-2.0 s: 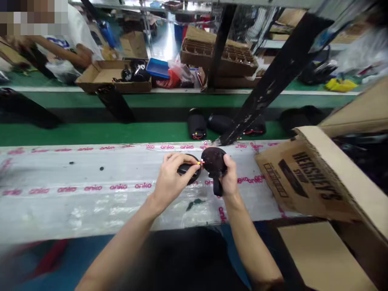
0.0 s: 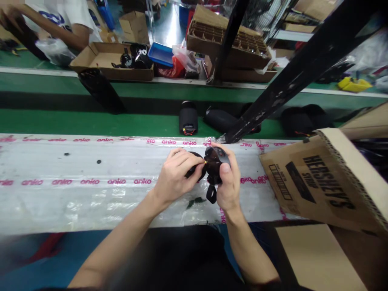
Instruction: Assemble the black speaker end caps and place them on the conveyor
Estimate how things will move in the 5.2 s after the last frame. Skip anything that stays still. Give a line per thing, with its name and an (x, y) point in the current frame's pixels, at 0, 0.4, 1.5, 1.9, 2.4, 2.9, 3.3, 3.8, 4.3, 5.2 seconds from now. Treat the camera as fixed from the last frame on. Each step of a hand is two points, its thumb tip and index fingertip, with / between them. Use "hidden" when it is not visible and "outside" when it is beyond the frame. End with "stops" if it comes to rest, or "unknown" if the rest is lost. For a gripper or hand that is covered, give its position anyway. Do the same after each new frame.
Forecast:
black cylindrical speaker: (195, 166) (196, 169) (187, 168) (187, 166) (191, 169) (194, 169) (192, 169) (190, 169) (184, 174) (122, 82)
black end cap with strap: (215, 164) (212, 161) (198, 167) (201, 165) (203, 166) (195, 165) (193, 165) (190, 165) (185, 170) (116, 70)
black cylindrical speaker: (221, 120) (221, 120) (221, 120) (221, 120) (221, 120) (221, 120) (221, 120) (221, 120) (221, 120) (193, 132)
left hand: (202, 164)/(205, 166) (203, 162)/(201, 164) (195, 171)/(198, 164) (193, 168)/(198, 164) (191, 174)/(193, 157) (180, 157)/(189, 152) (178, 165)/(183, 158) (179, 159)/(188, 155) (176, 161)/(192, 149) (141, 91)/(122, 80)
right hand: (223, 162)/(213, 145) (214, 161)/(209, 141) (192, 182)/(200, 146) (191, 183)/(204, 148) (192, 183)/(200, 148) (207, 173)/(210, 153) (203, 173)/(204, 161) (204, 171)/(203, 159) (212, 162)/(205, 154) (195, 141)/(204, 129)

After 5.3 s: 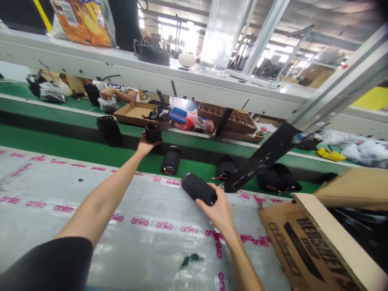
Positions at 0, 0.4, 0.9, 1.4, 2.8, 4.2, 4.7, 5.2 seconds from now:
black cylindrical speaker: (153, 133) (163, 148) stops
black cylindrical speaker: (199, 189) (198, 208) (223, 238) (215, 240) (209, 233) stops
black cylindrical speaker: (171, 160) (172, 159) (142, 200) (157, 202) stops
Hershey's cardboard box: (327, 238) (327, 238) (327, 238) (327, 238) (327, 238) outside outside outside
left hand: (159, 136)/(152, 131) (176, 158)/(162, 149) (140, 202)/(124, 182) (211, 258)/(207, 214) (208, 209)/(207, 220) (343, 272)/(345, 283) outside outside
right hand: (200, 198)/(208, 184) (203, 227)/(211, 201) (217, 263)/(230, 216) (214, 258)/(219, 217) outside unknown

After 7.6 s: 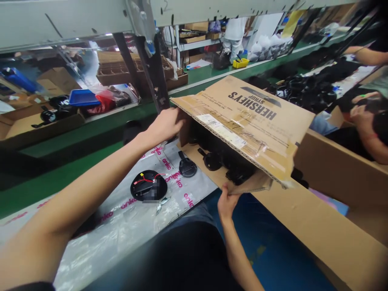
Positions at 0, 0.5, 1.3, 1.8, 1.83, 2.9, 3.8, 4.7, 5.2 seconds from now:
black cylindrical speaker: (149, 187) (149, 187) (151, 187) (149, 187) (149, 187) (136, 189) (131, 188) (126, 186) (128, 185)
black end cap with strap: hidden (235, 175) (235, 175) hidden hidden (227, 182) (154, 190) (156, 188) (135, 171)
left hand: (181, 121)/(183, 115) (127, 171)/(131, 151) (166, 194)/(147, 179) (164, 194)/(149, 185) (163, 194)/(149, 185) (149, 197)/(137, 186) (148, 199)/(123, 176) (128, 180)/(135, 175) (140, 173)/(133, 171)
right hand: (226, 182)/(243, 179) (203, 214)/(204, 217) (226, 202)/(242, 195) (221, 172)/(229, 158) (222, 173)/(229, 160) (235, 193)/(244, 192) (184, 189)/(162, 180) (167, 197)/(159, 180) (161, 159)/(153, 155)

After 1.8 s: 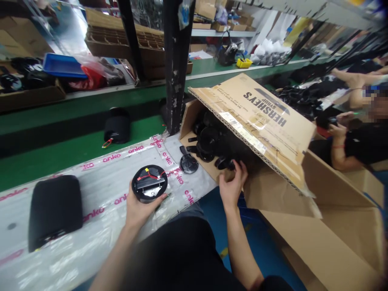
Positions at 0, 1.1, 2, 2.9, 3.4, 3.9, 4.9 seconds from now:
black cylindrical speaker: (150, 184) (134, 184) (130, 186) (124, 185) (125, 184) (119, 181) (114, 185)
black end cap with strap: hidden (231, 182) (156, 188) (160, 186) (147, 169) (122, 175) (120, 171)
left hand: (165, 191)/(148, 180) (149, 194)/(133, 181) (149, 196)/(122, 170) (131, 176)/(138, 171) (146, 168)/(137, 166) (146, 168)/(142, 169) (132, 174)/(141, 163)
right hand: (223, 172)/(232, 160) (235, 192)/(243, 192) (186, 186)/(163, 176) (168, 194)/(159, 176) (172, 155)/(159, 149) (156, 172)/(153, 149) (155, 174)/(150, 150)

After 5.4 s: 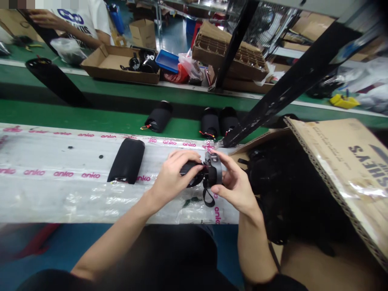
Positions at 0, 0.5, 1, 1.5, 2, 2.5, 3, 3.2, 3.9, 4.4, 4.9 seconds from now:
black cylindrical speaker: (192, 172) (185, 172) (189, 173) (187, 175) (176, 162) (168, 94) (157, 99) stops
black end cap with strap: (213, 169) (186, 170) (189, 169) (188, 172) (179, 154) (167, 84) (155, 85) stops
black cylindrical speaker: (159, 116) (159, 116) (159, 116) (159, 116) (145, 114) (154, 134) (174, 177) (176, 181) (177, 178) (174, 177) (178, 181)
left hand: (199, 165)/(199, 165) (175, 161)/(185, 153) (176, 162)/(184, 159) (177, 162)/(187, 161) (155, 118)/(139, 107) unknown
right hand: (208, 187)/(213, 152) (185, 189)/(191, 154) (202, 173)/(203, 163) (204, 177)/(202, 165) (174, 172)/(184, 151) (164, 108)/(174, 96) (200, 175)/(191, 148) (191, 199)/(192, 167) (184, 186)/(195, 169) (182, 188)/(191, 166) (180, 191)/(189, 168)

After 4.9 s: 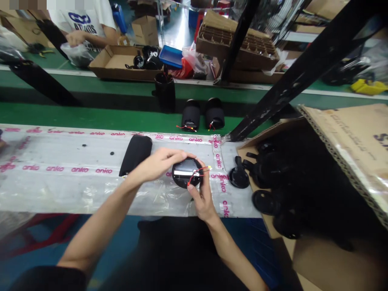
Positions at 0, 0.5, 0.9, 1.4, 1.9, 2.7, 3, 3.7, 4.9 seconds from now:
black end cap with strap: (239, 176) (239, 176) (239, 176) (236, 176) (234, 173) (225, 170) (225, 171) (222, 170) (219, 178)
left hand: (191, 159)/(197, 161) (190, 158)/(185, 164) (193, 157)/(191, 161) (193, 157)/(190, 160) (182, 172)/(182, 170) (209, 168)/(206, 170) (209, 167)/(208, 169) (205, 168)/(206, 168) (205, 169)/(206, 170)
right hand: (188, 184)/(197, 161) (187, 182)/(196, 158) (188, 181)/(196, 158) (230, 183)/(220, 164) (226, 176)/(233, 169) (235, 180)/(229, 154) (232, 186)/(225, 154) (228, 185)/(227, 155) (217, 197)/(223, 164)

